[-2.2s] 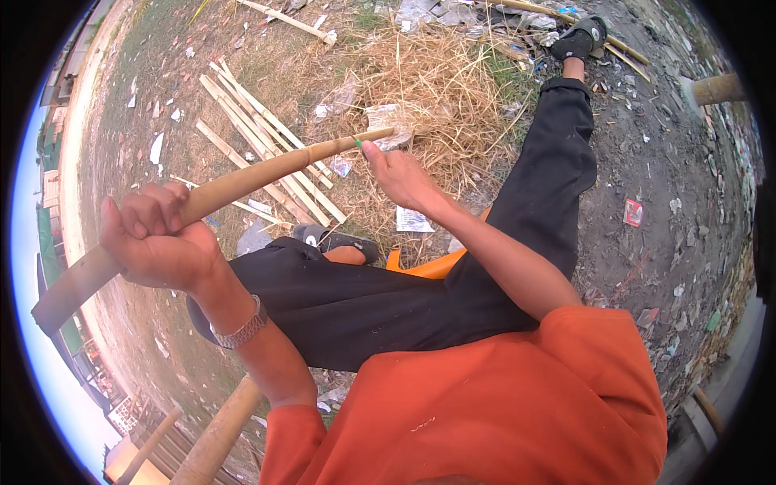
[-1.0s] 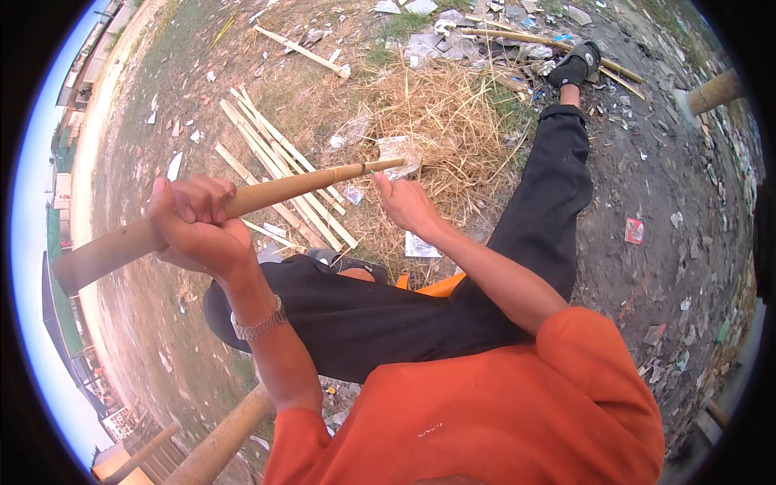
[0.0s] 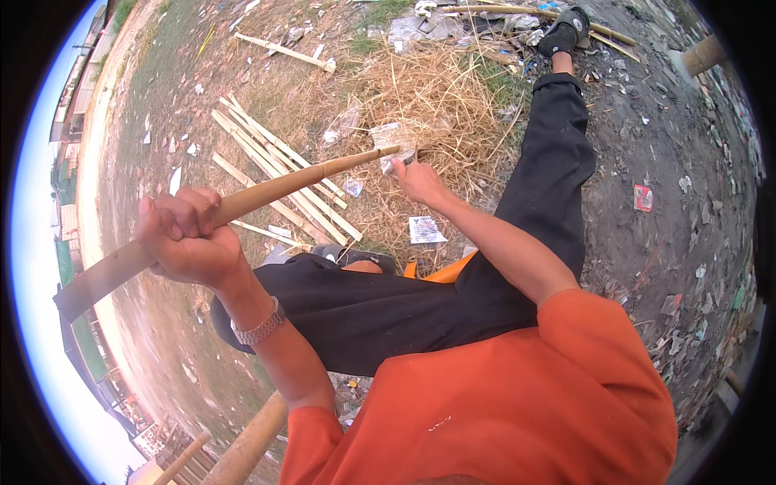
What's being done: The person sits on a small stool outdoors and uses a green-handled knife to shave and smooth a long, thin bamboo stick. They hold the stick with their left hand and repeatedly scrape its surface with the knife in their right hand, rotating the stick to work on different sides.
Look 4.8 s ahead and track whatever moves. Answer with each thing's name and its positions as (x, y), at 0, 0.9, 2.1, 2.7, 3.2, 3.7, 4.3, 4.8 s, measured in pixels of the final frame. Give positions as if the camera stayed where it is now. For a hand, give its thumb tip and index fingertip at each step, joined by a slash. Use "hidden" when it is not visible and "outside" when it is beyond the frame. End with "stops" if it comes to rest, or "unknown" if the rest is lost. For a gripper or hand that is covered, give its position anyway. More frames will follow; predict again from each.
green-handled knife: (394, 160) (396, 159) (423, 171) (392, 166) (382, 170) (378, 164) (400, 162) (398, 162)
left hand: (142, 206)/(171, 243) (142, 210)/(167, 243) (144, 205)/(167, 237) (142, 212)/(168, 244) (151, 223)/(175, 250) (140, 205)/(164, 238) (140, 195)/(163, 234) (137, 198)/(159, 235)
right hand: (392, 159)/(408, 189) (401, 164)/(411, 187) (419, 164)/(430, 183) (394, 175)/(411, 182) (392, 171)/(404, 193) (386, 165)/(394, 192) (399, 166)/(408, 189) (403, 164)/(410, 182)

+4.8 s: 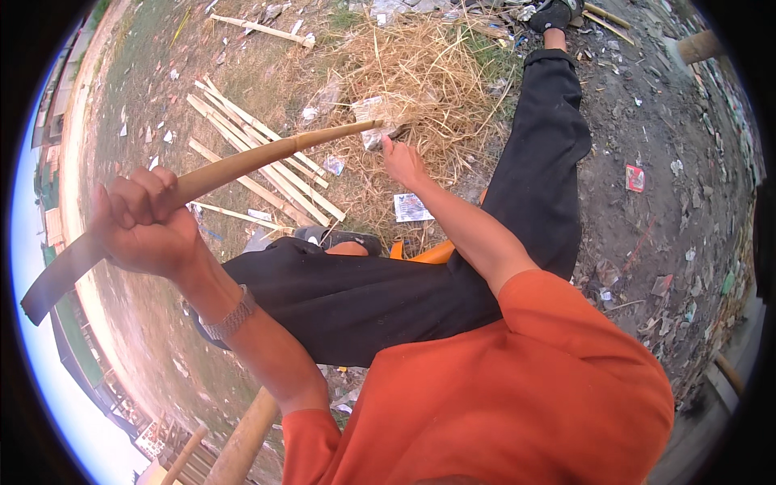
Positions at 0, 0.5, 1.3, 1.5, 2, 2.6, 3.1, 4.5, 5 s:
green-handled knife: (383, 136) (389, 123) (370, 135) (379, 130) (394, 130) (364, 133) (379, 132) (359, 122) (345, 132)
right hand: (388, 138)/(396, 157) (392, 123)/(407, 145) (374, 139)/(389, 160) (381, 133)/(395, 152) (393, 133)/(405, 146) (367, 129)/(386, 161) (381, 135)/(394, 158) (362, 127)/(376, 157) (349, 133)/(367, 152)

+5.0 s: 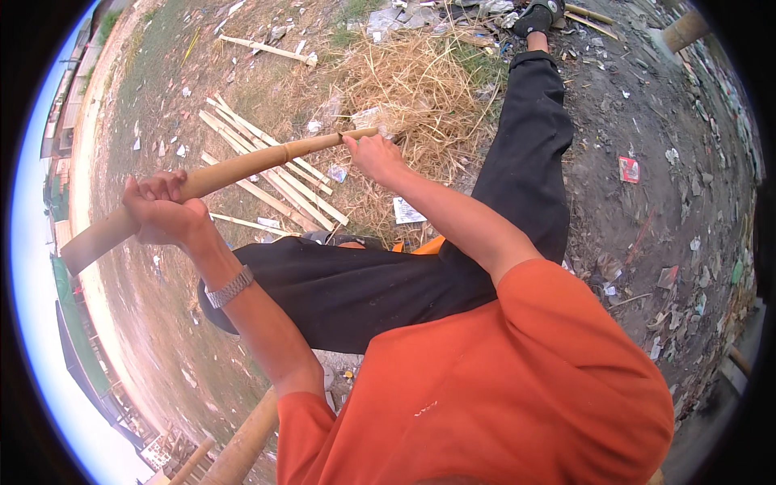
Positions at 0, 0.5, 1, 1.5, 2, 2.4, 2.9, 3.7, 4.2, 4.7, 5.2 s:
long bamboo stick: (221, 175) (216, 173) (226, 162) (230, 158) (227, 171) (228, 170) (228, 170) (227, 161) (232, 160) (210, 167) (229, 162)
green-handled knife: (344, 137) (408, 141) (380, 140) (392, 137) (361, 141) (406, 168) (364, 141) (374, 139) (374, 131) (391, 131) (387, 138)
left hand: (131, 178)/(147, 204) (132, 171)/(150, 200) (133, 163)/(153, 193) (130, 162)/(148, 197) (137, 186)/(159, 213) (139, 181)/(161, 210) (134, 186)/(155, 211) (132, 168)/(148, 197) stops
right hand: (348, 138)/(365, 156) (408, 137)/(419, 155) (381, 141)/(396, 159) (392, 139)/(405, 152) (362, 144)/(383, 169) (398, 159)/(410, 172) (367, 141)/(382, 172) (377, 142)/(386, 168) (376, 134)/(387, 151) (389, 130)/(400, 147) (387, 138)/(400, 155)

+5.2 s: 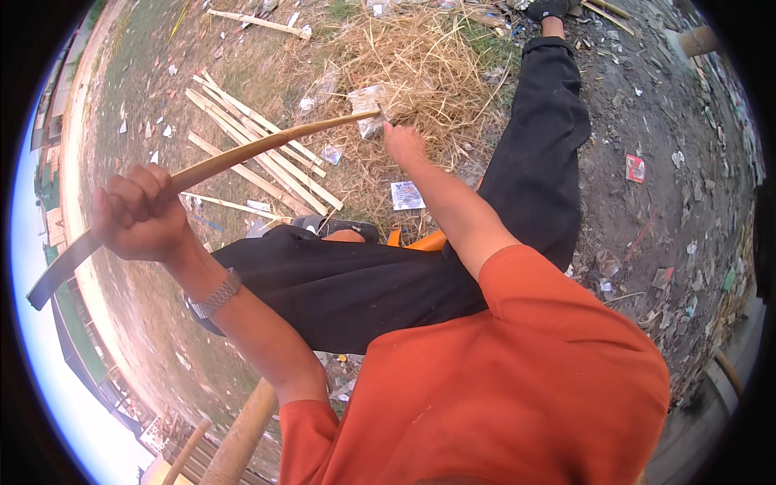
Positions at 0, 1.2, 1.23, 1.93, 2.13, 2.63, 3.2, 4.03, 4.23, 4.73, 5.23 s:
long bamboo stick: (209, 169) (219, 164) (220, 165) (228, 163) (227, 162) (223, 166) (214, 170) (220, 166) (223, 158) (214, 168) (216, 164)
green-handled knife: (386, 120) (382, 121) (381, 122) (378, 120) (377, 117) (384, 118) (347, 119) (368, 120) (385, 121) (393, 132) (400, 118)
left hand: (99, 195)/(123, 226) (102, 209)/(116, 238) (102, 210)/(115, 238) (97, 223)/(113, 243) (98, 215)/(112, 238) (99, 215)/(115, 240) (101, 207)/(116, 223) (99, 199)/(116, 223) (98, 193)/(115, 222) (97, 203)/(111, 221) (97, 195)/(112, 220)
right hand: (385, 121)/(398, 139) (383, 122)/(396, 144) (384, 123)/(396, 144) (381, 121)/(392, 142) (380, 119)/(393, 138) (389, 119)/(400, 142) (349, 122)/(365, 149) (374, 123)/(386, 140) (387, 123)/(398, 137) (383, 120)/(394, 140) (398, 112)/(409, 126)

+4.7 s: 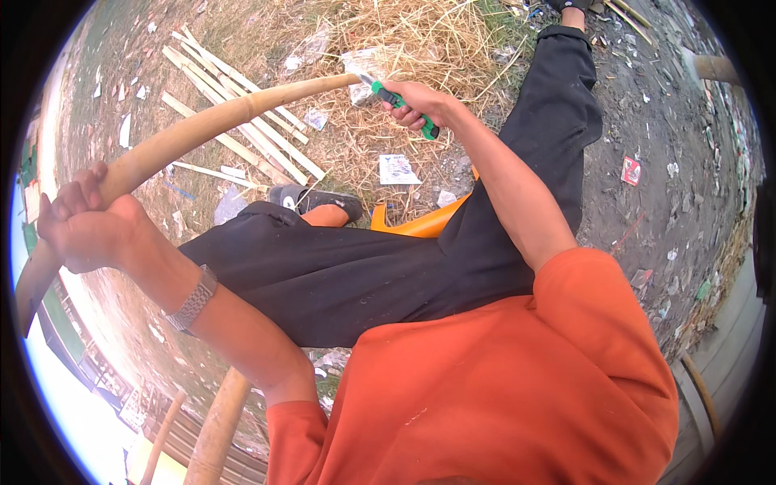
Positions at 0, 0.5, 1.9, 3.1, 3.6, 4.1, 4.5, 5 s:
long bamboo stick: (182, 137) (184, 133) (186, 130) (188, 138) (157, 158) (165, 154) (157, 158) (158, 149)
green-handled knife: (392, 99) (401, 85) (366, 80) (371, 80) (394, 90) (368, 80) (392, 85) (379, 87)
left hand: (48, 198)/(64, 218) (47, 190)/(64, 219) (42, 188)/(66, 231) (47, 211)/(73, 241) (54, 201)/(82, 230) stops
right hand: (382, 85)/(391, 109) (399, 79)/(410, 95) (376, 84)/(388, 104) (376, 82)/(388, 102) (394, 92)/(405, 98) (376, 83)/(387, 96) (397, 91)/(404, 104) (384, 87)/(388, 106)

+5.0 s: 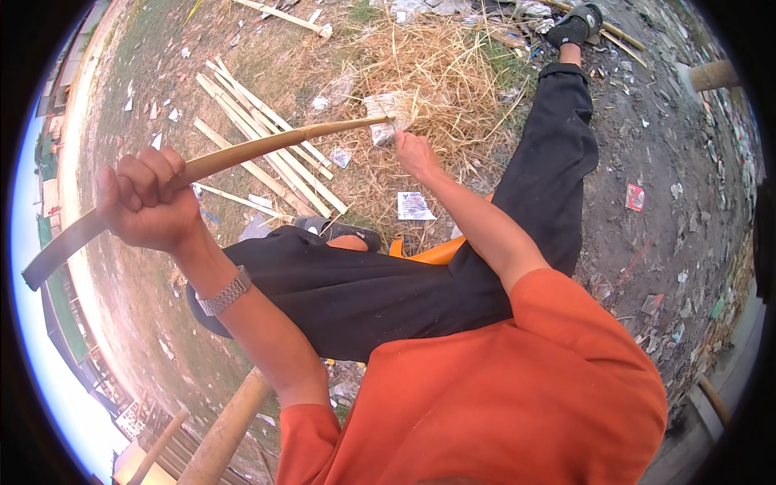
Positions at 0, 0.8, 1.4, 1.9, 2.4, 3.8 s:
long bamboo stick: (216, 161) (213, 171) (216, 180) (222, 173) (220, 175) (228, 170)
green-handled knife: (396, 131) (353, 137) (361, 147) (370, 142) (369, 138) (376, 126)
right hand: (401, 130)/(405, 148) (362, 141)/(373, 160) (364, 147)/(374, 168) (372, 145)/(384, 168) (380, 139)/(390, 158) (383, 129)/(394, 143)

